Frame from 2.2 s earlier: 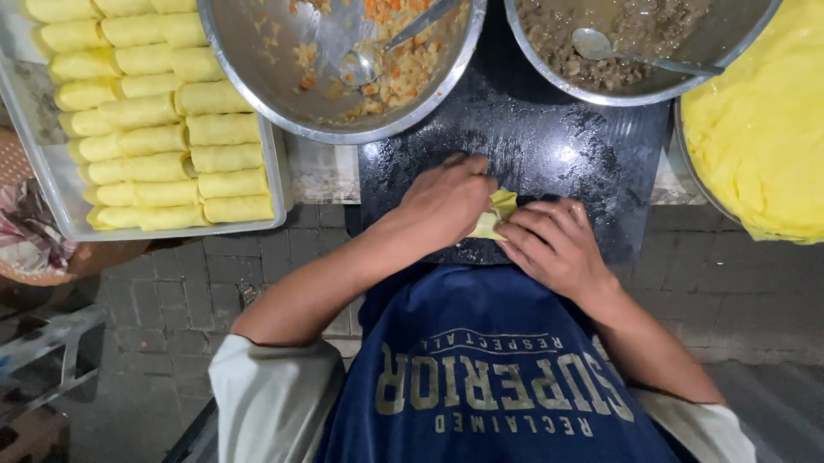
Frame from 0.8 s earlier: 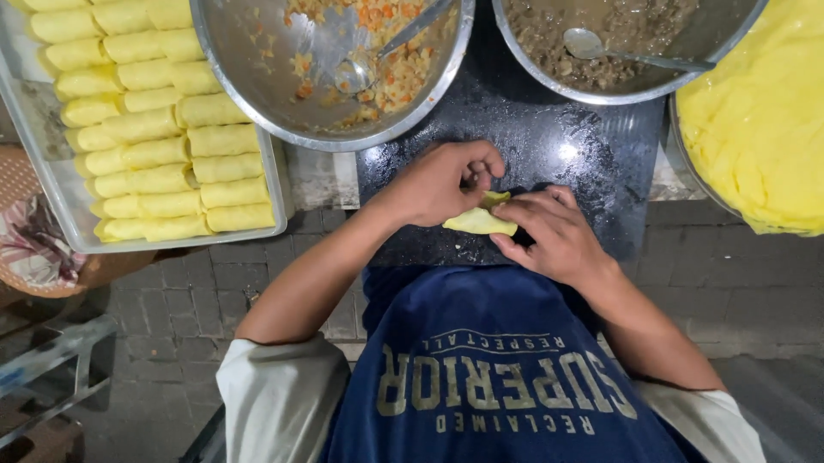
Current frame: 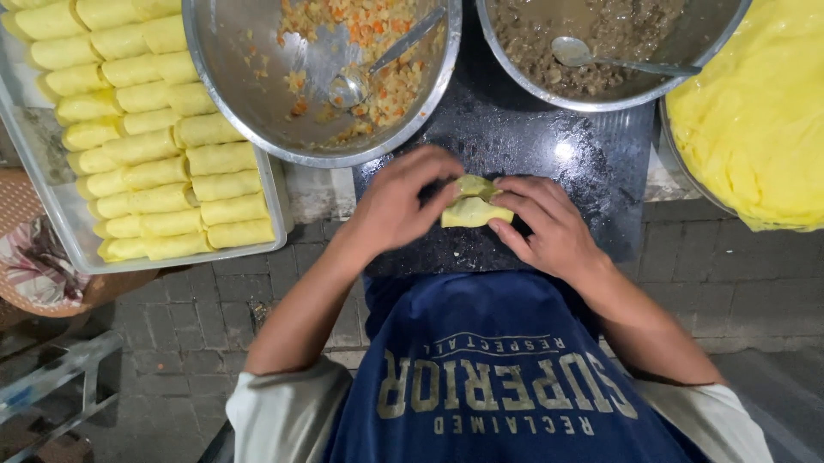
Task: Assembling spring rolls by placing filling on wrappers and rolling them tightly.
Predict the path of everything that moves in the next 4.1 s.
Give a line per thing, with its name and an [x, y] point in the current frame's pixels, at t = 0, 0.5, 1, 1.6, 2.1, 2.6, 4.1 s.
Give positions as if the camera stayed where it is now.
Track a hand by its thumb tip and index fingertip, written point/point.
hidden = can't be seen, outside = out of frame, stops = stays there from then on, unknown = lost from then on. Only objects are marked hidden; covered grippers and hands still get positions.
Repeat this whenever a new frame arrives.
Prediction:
yellow spring roll: [475, 208] [468, 202] [470, 204] [470, 198] [477, 207] [484, 211] [76, 149]
left hand: [456, 189]/[466, 175] [468, 222]/[468, 197] [457, 214]/[461, 197] [467, 215]/[466, 187] [472, 218]/[476, 181] [465, 203]/[472, 186] [83, 150]/[88, 105]
right hand: [489, 221]/[491, 200] [479, 231]/[482, 207] [475, 219]/[474, 193] [490, 189]/[482, 173] [471, 218]/[471, 184] [480, 218]/[489, 163] [126, 148]/[113, 137]

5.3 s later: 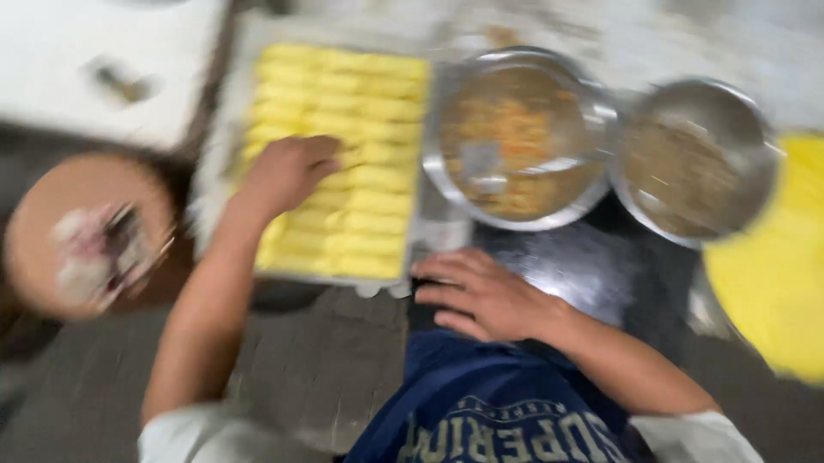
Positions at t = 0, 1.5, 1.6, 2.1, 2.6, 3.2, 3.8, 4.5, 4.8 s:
round yellow wrapper: hidden [818, 281] [820, 279] [802, 282] outside [807, 318] [564, 290] stops
left hand: [336, 163]/[337, 146] [761, 207]/[816, 189] [757, 217]/[784, 205] outside/[815, 241] outside [818, 304]/[823, 290] [575, 244]/[566, 236] [562, 249]/[568, 237] [563, 245]/[567, 239]
right hand: [435, 317]/[412, 294] outside/[815, 231] outside [808, 252]/[822, 245] outside outside [603, 264]/[597, 253] [616, 265]/[619, 253] [600, 252]/[599, 232]

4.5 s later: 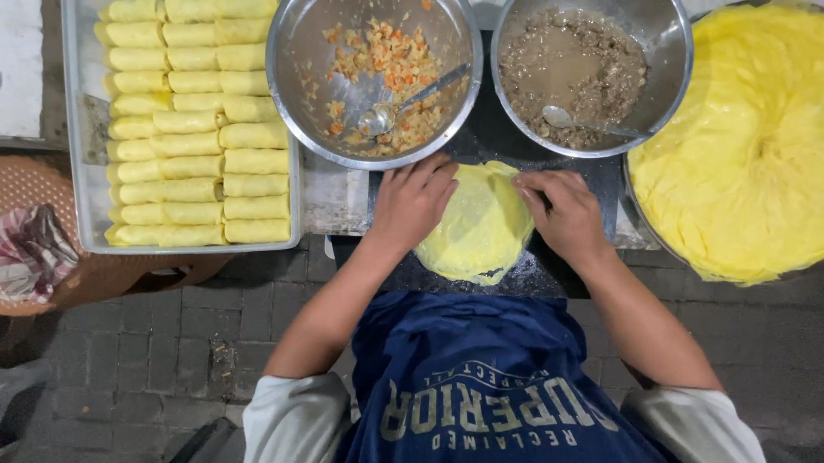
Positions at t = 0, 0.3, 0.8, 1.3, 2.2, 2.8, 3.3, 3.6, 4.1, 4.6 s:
metal spoon for vegetable filling: [404, 104] [404, 104] [404, 104] [404, 104] [399, 20] [419, 117] [416, 127] [479, 161] [523, 248] [510, 249]
portion of vegetable filling: hidden hidden hidden hidden hidden [396, 130] [365, 141] [432, 165] [502, 234] [494, 234]
left hand: [456, 180]/[459, 166] [470, 177]/[474, 169] [459, 167]/[473, 155] [426, 221]/[422, 206] [384, 172]/[374, 165] [390, 170]/[375, 159] [396, 175]/[332, 153] [391, 220]/[331, 193] [490, 259]/[506, 243] [499, 255]/[505, 240]
right hand: [520, 190]/[519, 176] [509, 179]/[504, 156] [503, 192]/[507, 166] [500, 185]/[495, 170] [437, 28]/[402, 20] [439, 101]/[447, 108] [435, 112]/[429, 121] [515, 160]/[491, 154] [550, 257]/[537, 244] [541, 261]/[526, 244]

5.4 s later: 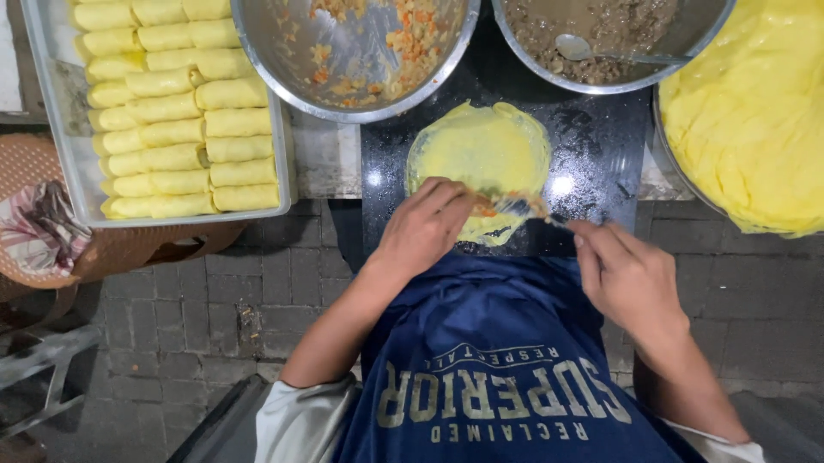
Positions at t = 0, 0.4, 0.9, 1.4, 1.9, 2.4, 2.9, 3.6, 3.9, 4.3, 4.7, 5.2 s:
metal spoon for vegetable filling: [543, 216] [534, 222] [545, 225] [552, 224] [572, 211] outside [414, 2] [407, 27] stops
metal spoon for meat filling: [612, 54] [612, 54] [612, 54] [612, 54] [612, 54] [612, 54] [612, 54] [612, 54] [612, 54] [610, 56] outside outside
left hand: [469, 207]/[473, 198] [489, 222]/[496, 201] [501, 231]/[500, 207] [496, 208]/[494, 202] [471, 217]/[474, 199] [496, 225]/[501, 213] [485, 224]/[482, 203] [464, 223]/[463, 193] [464, 214]/[467, 198] [441, 213]/[451, 190] [442, 208]/[449, 187] [439, 204]/[442, 182]
right hand: [585, 236]/[569, 227] [580, 235]/[563, 229] [576, 233]/[566, 220] [581, 236]/[578, 225] [596, 224]/[589, 208] [467, 17]/outside unknown

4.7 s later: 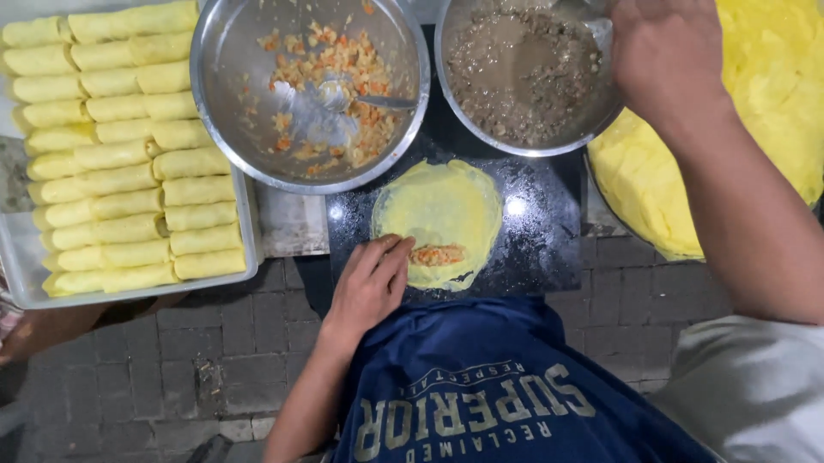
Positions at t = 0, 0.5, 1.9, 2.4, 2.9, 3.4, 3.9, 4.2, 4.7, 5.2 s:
metal spoon for meat filling: [595, 26] [546, 51] [521, 138] [525, 126] [476, 218] [459, 235] [461, 241] [474, 238] [482, 249] [501, 243]
portion of minced meat filling: hidden hidden [497, 117] [489, 114] [452, 213] [436, 238] [443, 239] stops
left hand: [406, 259]/[411, 240] [403, 256]/[404, 236] [405, 256]/[408, 241] [405, 256]/[408, 242] [391, 258]/[396, 242] [425, 262]/[428, 250] [442, 256]/[440, 240] [436, 265]/[430, 252] [443, 246]/[442, 248] [453, 259]/[454, 254]
right hand: [617, 32]/[618, 21] [570, 67]/[549, 62] [540, 158]/[524, 155] [555, 132]/[538, 138] [509, 217]/[487, 214] [484, 244]/[472, 236] [483, 251]/[472, 244] [503, 252]/[491, 243] [511, 256]/[496, 250] [536, 253]/[520, 246]

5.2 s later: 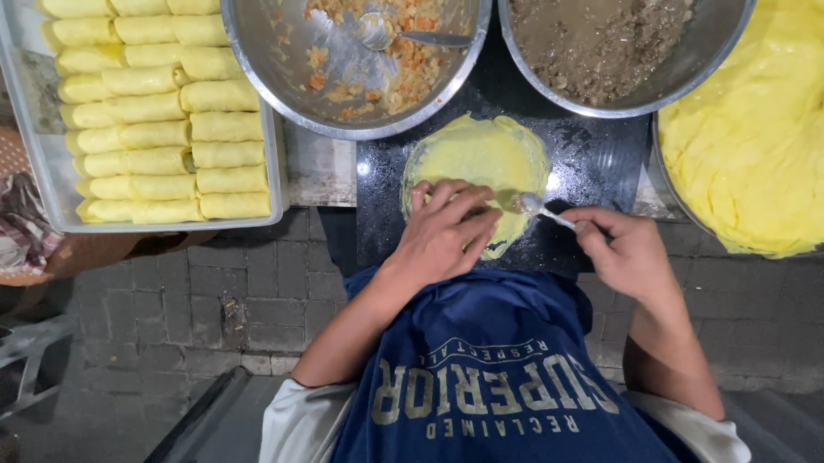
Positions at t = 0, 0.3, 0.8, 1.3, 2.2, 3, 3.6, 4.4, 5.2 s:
round yellow wrapper: [476, 180] [476, 180] [476, 180] [476, 180] [476, 180] [479, 175] [480, 166] [481, 160] [478, 169]
metal spoon for meat filling: [548, 213] [610, 190] [651, 13] [646, 27] [656, 44] stops
left hand: [493, 226]/[494, 220] [477, 220]/[481, 201] [502, 225]/[498, 219] [473, 213]/[490, 200] [450, 214]/[461, 202] [464, 240]/[458, 238] [462, 206]/[466, 197] [478, 212]/[476, 189] [413, 213]/[409, 211]
right hand: [584, 229]/[566, 219] [654, 206]/[629, 203] [688, 31]/[676, 26] [664, 41]/[684, 35] [496, 226]/[484, 205] [476, 252]/[484, 235] [488, 200]/[491, 194] [485, 214]/[477, 186] [533, 208]/[536, 203]

